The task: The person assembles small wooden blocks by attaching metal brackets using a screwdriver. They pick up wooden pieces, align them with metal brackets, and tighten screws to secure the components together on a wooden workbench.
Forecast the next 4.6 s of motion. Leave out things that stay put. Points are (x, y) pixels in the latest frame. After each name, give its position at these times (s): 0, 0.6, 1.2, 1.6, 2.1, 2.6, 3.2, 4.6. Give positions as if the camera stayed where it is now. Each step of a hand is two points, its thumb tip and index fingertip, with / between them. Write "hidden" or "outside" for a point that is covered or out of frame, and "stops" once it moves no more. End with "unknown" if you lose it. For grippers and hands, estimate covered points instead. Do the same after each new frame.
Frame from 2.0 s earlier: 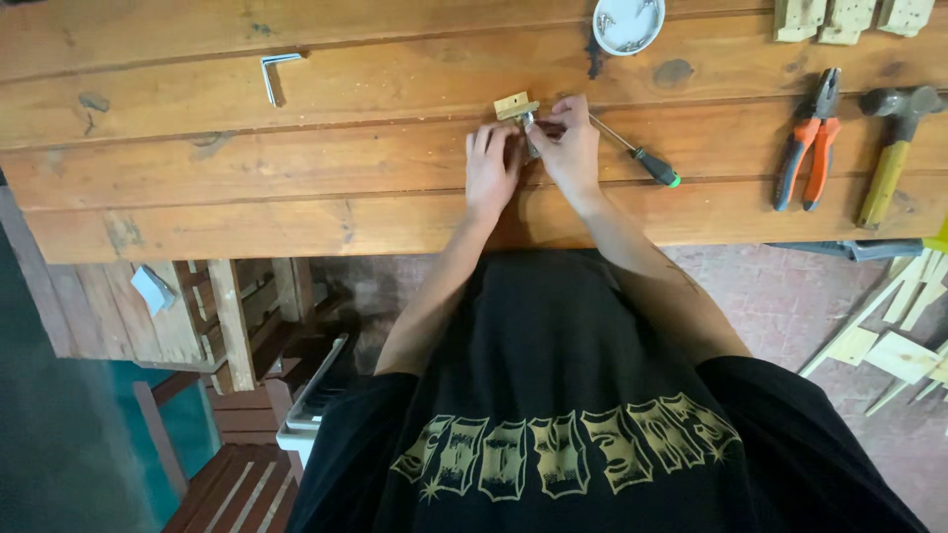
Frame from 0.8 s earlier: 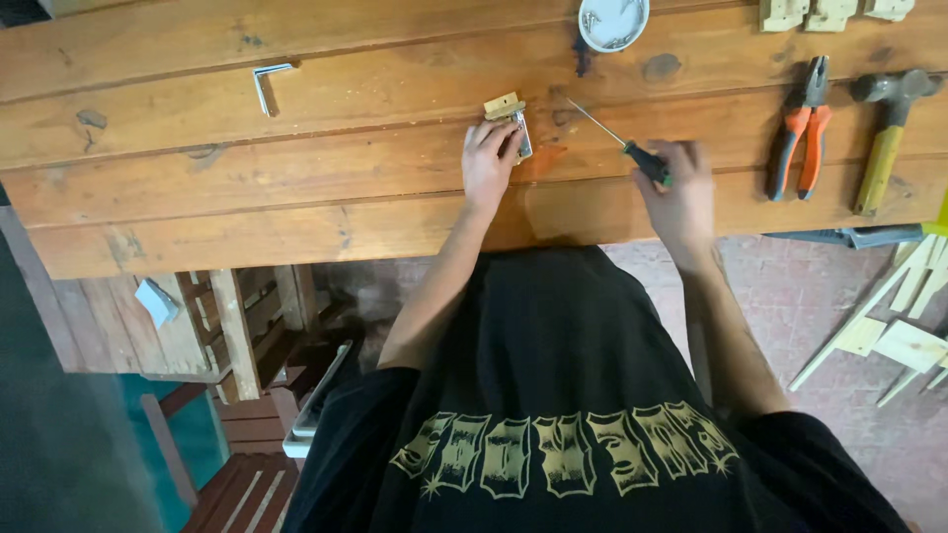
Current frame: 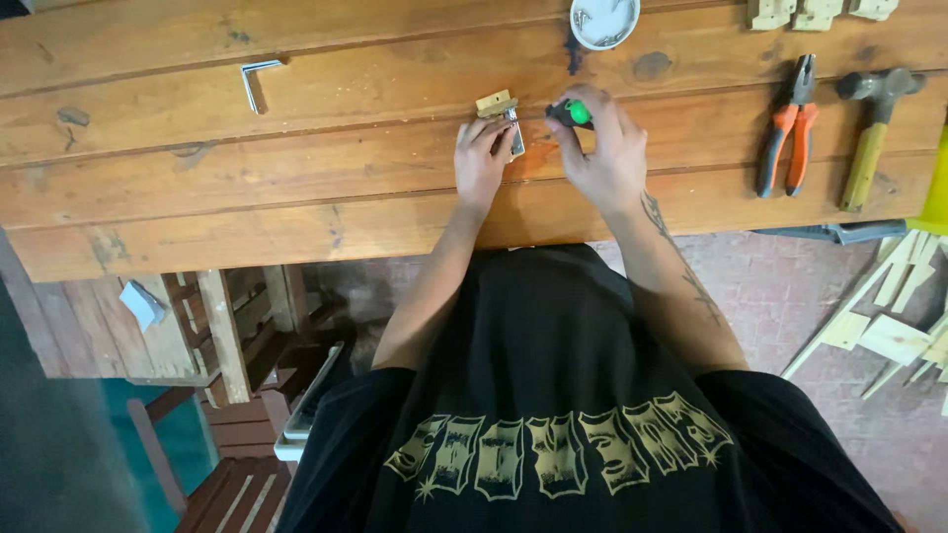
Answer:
screwdriver with black and green handle: (555, 113) (539, 117) (525, 89) (543, 99) hidden hidden hidden (638, 125)
left hand: (514, 129)/(511, 121) (513, 129)/(511, 123) (513, 129)/(510, 126) (510, 130)/(509, 123) (510, 134)/(506, 133) (505, 137)/(499, 144) (506, 134)/(506, 128) (510, 142)/(508, 140)
right hand: (554, 116)/(568, 97) (527, 124)/(549, 66) (498, 100)/(562, 76) (496, 108)/(592, 108) (483, 116)/(570, 128) (488, 124)/(555, 133) (562, 124)/(550, 124) (622, 152)/(652, 129)

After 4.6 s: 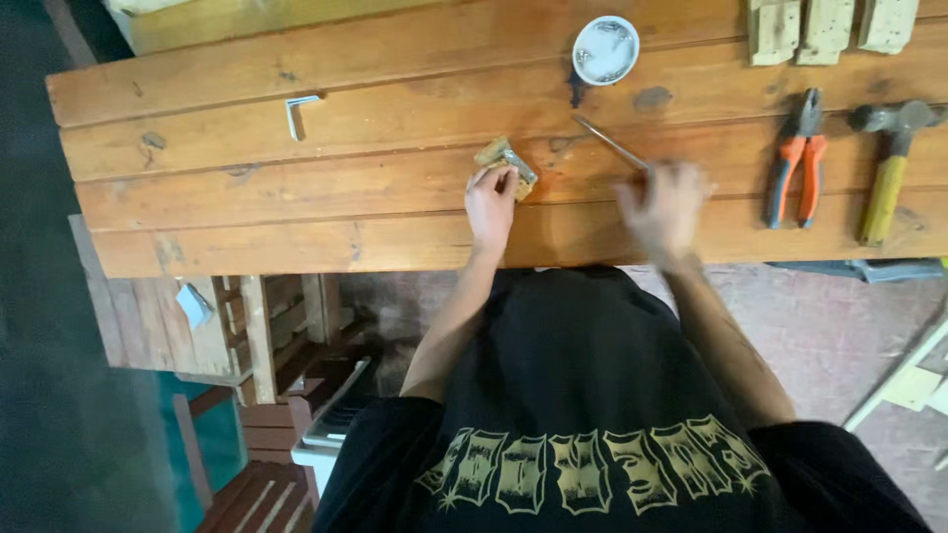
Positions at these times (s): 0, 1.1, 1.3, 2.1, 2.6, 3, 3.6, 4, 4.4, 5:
L-shaped assembly of two wooden blocks and a bracket: (507, 164) (393, 141) (391, 134) stops
left hand: (513, 172)/(510, 170) (372, 135)/(373, 136) (366, 129)/(373, 128) (362, 136)/(370, 137) (359, 139)/(367, 139) (370, 145)/(371, 143) (363, 130)/(371, 142) (372, 129)/(371, 143) (375, 131)/(370, 146) (360, 130)/(369, 147)
right hand: (620, 183)/(649, 162) (420, 158)/(419, 145) (417, 156)/(417, 146) (411, 157)/(417, 144) (408, 156)/(409, 142) (404, 155)/(417, 144) (398, 150)/(406, 139) (401, 151)/(411, 140) stops

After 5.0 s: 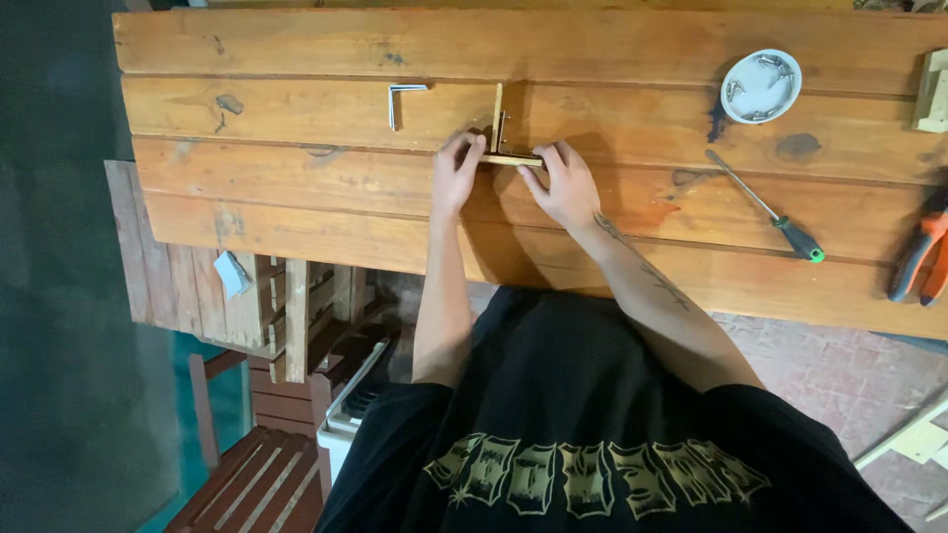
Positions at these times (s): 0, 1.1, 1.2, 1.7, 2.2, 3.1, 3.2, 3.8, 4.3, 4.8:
small wooden block with drilled holes: (938, 93) (938, 93) (938, 93) outside (760, 165) (664, 204) stops
metal L-bracket: (394, 92) (394, 92) (394, 92) (394, 92) (394, 92) (394, 92) (394, 92) (398, 98) (396, 97) (422, 150)
left hand: (481, 134)/(482, 153) (536, 217)/(530, 233) (591, 232)/(578, 250) (801, 260)/(766, 260) (688, 230)/(691, 214) (445, 169)/(425, 155) (431, 154)/(395, 138) (408, 135)/(386, 136) (415, 127)/(389, 141) (402, 173)/(400, 168)
right hand: (521, 165)/(536, 155) (685, 211)/(704, 200) (764, 213)/(785, 207) (941, 110)/outside (776, 184)/(809, 164) (455, 145)/(448, 123) (426, 137)/(428, 103) (420, 116)/(431, 85) (419, 113)/(431, 82) (430, 129)/(420, 83)

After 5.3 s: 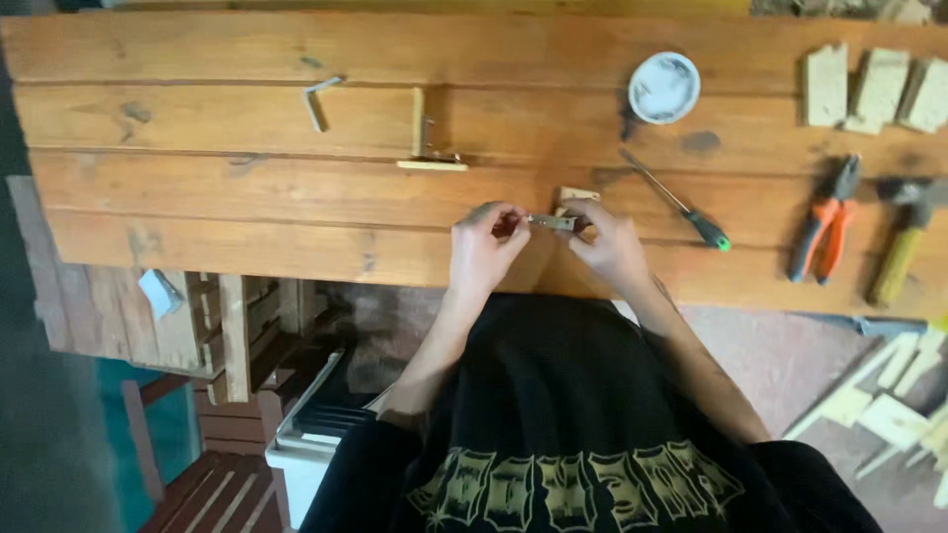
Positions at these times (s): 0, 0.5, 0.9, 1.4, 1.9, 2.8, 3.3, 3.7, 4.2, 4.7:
small wooden block with drilled holes: (578, 204) (578, 204) (581, 200) (574, 187) stops
metal L-bracket: (548, 222) (573, 229) (572, 214) (559, 198) stops
left hand: (526, 221)/(522, 215) (564, 229)/(563, 224) (564, 219)/(563, 209) (559, 209)/(562, 164) (560, 208)/(558, 160) (576, 225)/(569, 207) (567, 216)/(566, 201) (561, 213)/(565, 199) (565, 214)/(571, 202) (568, 206)/(571, 198)
right hand: (559, 237)/(556, 200) (585, 239)/(594, 231) (583, 225)/(591, 216) (573, 208)/(581, 199) (574, 204)/(579, 197) (580, 207)/(584, 203) (686, 101)/(669, 89) (652, 140)/(651, 132) (587, 206)/(583, 199) (578, 202)/(581, 198)

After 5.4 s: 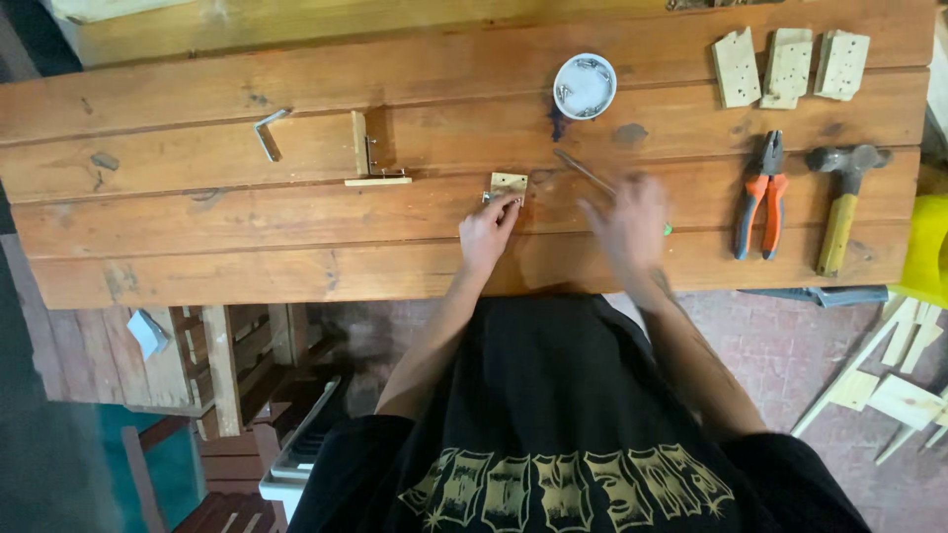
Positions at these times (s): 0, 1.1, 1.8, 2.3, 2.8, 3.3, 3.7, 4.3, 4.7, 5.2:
screwdriver with black and green handle: (613, 192) (553, 189) (547, 196) (521, 199) (505, 206) hidden hidden hidden hidden hidden
left hand: (517, 206)/(518, 200) (516, 198)/(503, 214) (515, 198)/(511, 200) (512, 201)/(510, 203) (513, 202)/(512, 199) (511, 200)/(510, 199) (506, 203)/(502, 212) (510, 204)/(507, 206) (507, 203)/(501, 214) (503, 208)/(500, 218)
right hand: (577, 201)/(601, 182) (544, 186)/(565, 171) (539, 189)/(561, 180) (530, 201)/(519, 161) (511, 211)/(511, 182) (502, 214)/(523, 176) (518, 198)/(550, 201) (479, 196)/(548, 201) (522, 213)/(513, 210) (527, 219)/(517, 218)

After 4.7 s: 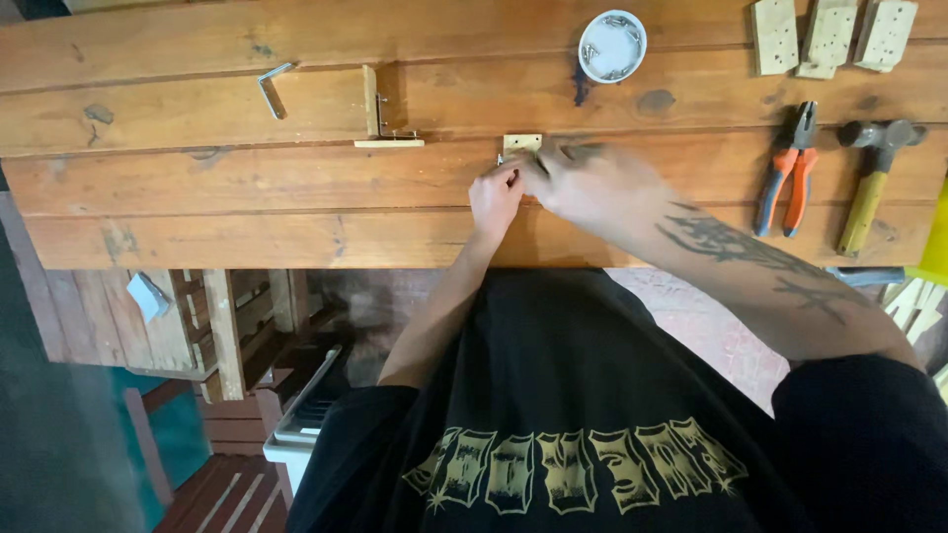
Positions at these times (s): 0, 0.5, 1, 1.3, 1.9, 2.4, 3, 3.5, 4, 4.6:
screwdriver with black and green handle: hidden hidden hidden hidden (531, 165) (589, 163) (636, 161) (621, 167) stops
metal L-bracket: (502, 158) (502, 160) (501, 159) (503, 160) (504, 156) (510, 154) (516, 148) (519, 156) stops
left hand: (525, 168)/(518, 181) (520, 173)/(516, 185) (509, 181)/(510, 191) (519, 175)/(522, 175) (521, 173)/(518, 175) (531, 170)/(529, 167) (530, 174)/(529, 168) (538, 182)/(494, 121) (537, 186)/(513, 138) (520, 174)/(509, 157)
right hand: (551, 174)/(543, 171) (559, 180)/(548, 179) (535, 170)/(539, 178) (555, 170)/(544, 185) (532, 175)/(532, 163) (546, 177)/(574, 168) (635, 177)/(660, 163) (615, 65)/(601, 55) (523, 150)/(526, 137) (517, 151)/(534, 131)

